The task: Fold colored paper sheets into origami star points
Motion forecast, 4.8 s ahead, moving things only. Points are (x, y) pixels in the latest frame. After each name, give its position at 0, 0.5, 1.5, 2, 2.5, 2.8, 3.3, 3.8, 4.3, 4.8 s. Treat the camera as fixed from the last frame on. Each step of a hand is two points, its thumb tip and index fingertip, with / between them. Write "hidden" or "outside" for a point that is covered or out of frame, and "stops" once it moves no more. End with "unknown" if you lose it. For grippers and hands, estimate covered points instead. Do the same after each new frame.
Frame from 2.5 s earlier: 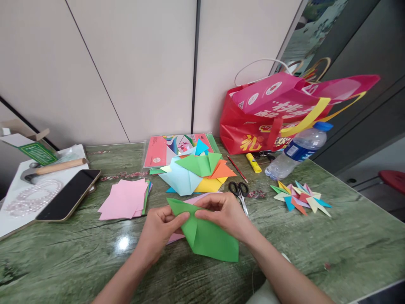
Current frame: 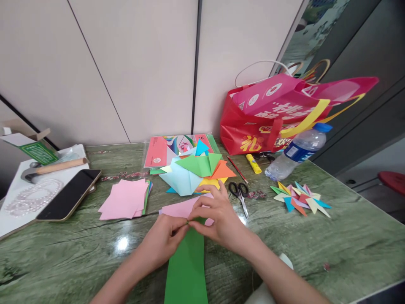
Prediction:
green paper sheet: (187, 263) (177, 257) (190, 233) (179, 209) (172, 197) (172, 194) (173, 186) (175, 241) (185, 242) (185, 241)
left hand: (190, 225)/(179, 239) (184, 222)/(168, 232) (185, 208)/(185, 219) (167, 193)/(168, 197) (158, 187)/(159, 185) (170, 194)/(171, 187) (176, 219)/(182, 194) (168, 198)/(183, 203) (194, 221)/(179, 234) (194, 221)/(185, 233)
right hand: (192, 220)/(189, 221) (206, 203)/(204, 208) (194, 209)/(190, 201) (197, 203)/(188, 205) (191, 217)/(187, 213) (189, 224)/(189, 217) (206, 193)/(209, 189) (200, 214)/(199, 195) (193, 212)/(195, 190) (192, 217)/(194, 192)

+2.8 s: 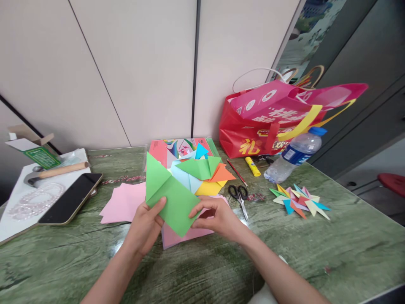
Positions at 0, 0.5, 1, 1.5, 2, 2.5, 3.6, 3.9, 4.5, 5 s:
green paper sheet: (173, 197) (174, 188) (176, 243) (185, 244) (186, 242) (187, 243) (187, 244) (187, 245) (189, 244) (191, 246)
left hand: (171, 196)/(171, 189) (176, 220)/(182, 196) (169, 201)/(184, 206) (194, 223)/(179, 236) (194, 223)/(185, 235) (194, 224)/(184, 237) (194, 223)/(180, 235) (195, 225)/(180, 236) (196, 225)/(183, 238) (93, 183)/(71, 184)
right hand: (189, 226)/(189, 220) (206, 195)/(209, 192) (200, 216)/(199, 197) (193, 214)/(195, 192) (192, 219)/(194, 194) (193, 218)/(194, 194) (198, 201)/(200, 203) (198, 203)/(202, 203) (201, 197)/(202, 200) (200, 195)/(202, 199)

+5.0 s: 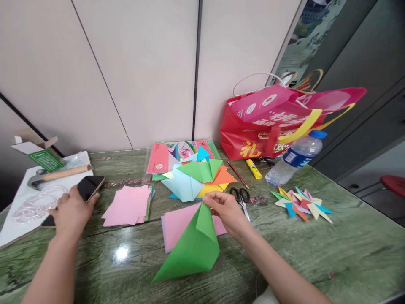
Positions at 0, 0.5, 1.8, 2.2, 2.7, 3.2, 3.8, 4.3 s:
green paper sheet: (194, 250) (193, 250) (198, 247) (195, 242) (199, 243) stops
left hand: (96, 187)/(75, 188) (100, 188)/(69, 189) (204, 216)/(203, 217) (201, 218)/(198, 224) (207, 226)/(207, 229) (207, 224)/(208, 227) (205, 221)/(205, 230) (209, 225)/(210, 235)
right hand: (202, 199)/(204, 202) (202, 199)/(204, 203) (203, 197)/(205, 202) (199, 213)/(198, 197) (200, 212)/(201, 202) (199, 212)/(202, 206) (200, 213)/(203, 208) (208, 196)/(208, 202)

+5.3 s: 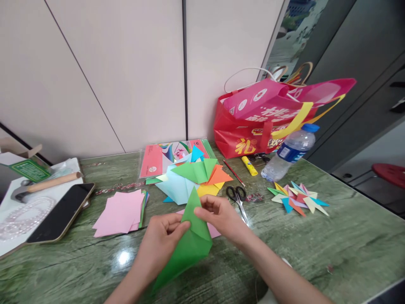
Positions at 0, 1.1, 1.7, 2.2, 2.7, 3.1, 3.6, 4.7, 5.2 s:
green paper sheet: (189, 244) (183, 230) (186, 237) (194, 241) (197, 247) (199, 252) (196, 242) (172, 237) (183, 209)
left hand: (196, 223)/(197, 231) (187, 215)/(187, 217) (189, 215)/(186, 223) (198, 219)/(200, 227) (202, 224)/(200, 235) (206, 228)/(198, 243) (199, 225)/(197, 229) (165, 198)/(161, 205) (143, 189)/(145, 193)
right hand: (193, 210)/(194, 210) (191, 213)/(197, 218) (193, 205)/(201, 217) (197, 201)/(206, 216) (201, 198)/(209, 215) (202, 198)/(206, 212) (195, 204)/(197, 213) (192, 212)/(184, 218) (199, 201)/(199, 200)

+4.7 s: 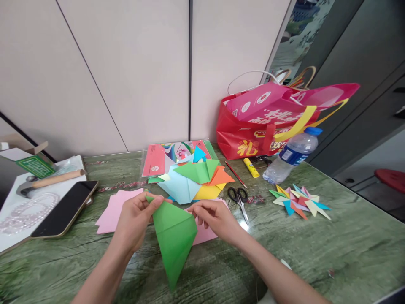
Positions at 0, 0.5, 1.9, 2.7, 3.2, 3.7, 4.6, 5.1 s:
green paper sheet: (174, 235) (185, 208) (189, 173) stops
pink paper sheet: (203, 233) (203, 233) (197, 232) (192, 232) (191, 230) (186, 227) (205, 192) (187, 203)
left hand: (169, 196)/(164, 203) (147, 186)/(148, 191) (168, 255)/(184, 235) (166, 254)/(183, 236) (166, 253)/(180, 234) (175, 209)/(176, 201) (178, 202)/(169, 195) (168, 199)/(169, 194)
right hand: (194, 211)/(187, 216) (201, 200)/(201, 200) (207, 211)/(198, 209) (199, 253)/(197, 223) (199, 260)/(197, 224) unknown

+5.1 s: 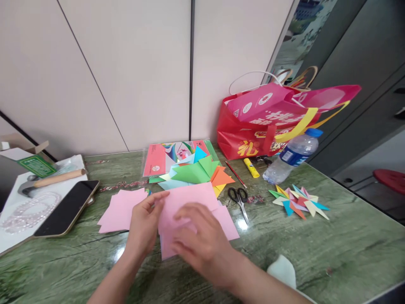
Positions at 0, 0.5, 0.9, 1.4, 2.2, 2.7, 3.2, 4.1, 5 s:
pink paper sheet: (189, 204) (190, 196) (195, 196) (201, 209) (202, 232) stops
left hand: (169, 200)/(170, 194) (177, 204)/(174, 187) (182, 208)/(178, 185) (180, 204)/(175, 193) (183, 212)/(179, 200) (183, 211)/(176, 201) (182, 209)/(178, 201) (178, 206)/(178, 198) (177, 206)/(177, 203)
right hand: (176, 239)/(174, 237) (178, 224)/(178, 223) (183, 215)/(184, 212) (186, 213)/(191, 195) (190, 219)/(189, 217) stops

